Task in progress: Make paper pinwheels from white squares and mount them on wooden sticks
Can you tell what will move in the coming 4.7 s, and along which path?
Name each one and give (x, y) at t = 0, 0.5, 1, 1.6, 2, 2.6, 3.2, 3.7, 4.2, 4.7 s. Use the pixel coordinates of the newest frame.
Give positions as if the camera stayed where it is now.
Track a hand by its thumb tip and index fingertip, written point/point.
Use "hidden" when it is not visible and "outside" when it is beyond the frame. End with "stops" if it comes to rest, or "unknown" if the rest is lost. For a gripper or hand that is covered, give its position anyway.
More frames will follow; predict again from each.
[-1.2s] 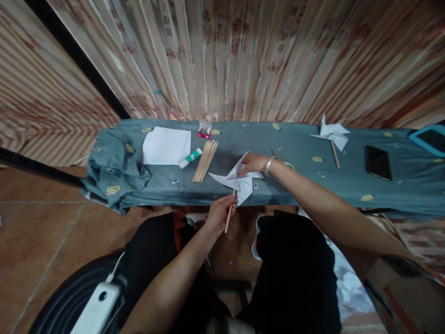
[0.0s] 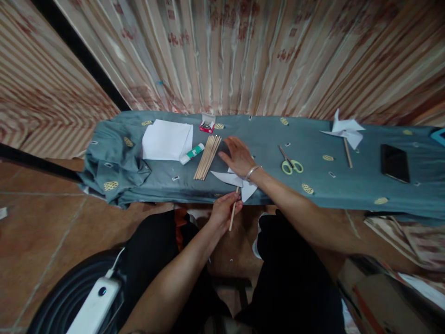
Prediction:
large white paper pinwheel on a wooden stick: (241, 183) (240, 183) (241, 182) (241, 181) (240, 180) (240, 181) (240, 182) (240, 181) (240, 179) (242, 172)
right hand: (220, 152)/(223, 141) (215, 158)/(218, 146) (213, 160)/(216, 149) (212, 160)/(217, 148) (212, 161)/(217, 148) (212, 160)/(217, 147) (211, 160)/(217, 148) (216, 154)/(222, 142) (222, 146)/(222, 141) (257, 130)/(243, 131)

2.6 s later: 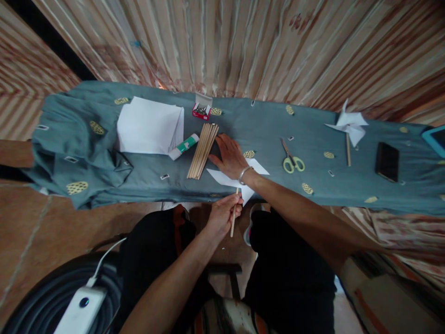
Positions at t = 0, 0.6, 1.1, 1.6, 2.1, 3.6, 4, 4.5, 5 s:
large white paper pinwheel on a wooden stick: (240, 181) (240, 181) (241, 181) (240, 179) (244, 171) (242, 109) (241, 106) (256, 113) (256, 113)
left hand: (245, 196)/(242, 197) (244, 196)/(243, 197) (244, 195)/(243, 196) (243, 195)/(243, 195) (245, 193)/(245, 193) (250, 141)/(244, 144) (249, 151)/(243, 147) (252, 161)/(249, 155) (254, 162)/(250, 154)
right hand: (208, 155)/(213, 139) (208, 155)/(214, 139) (214, 149)/(220, 133) (221, 140)/(219, 131) (267, 123)/(247, 121) (238, 173)/(243, 180) (239, 167)/(244, 176) (271, 139)/(268, 137) (262, 146)/(257, 149)

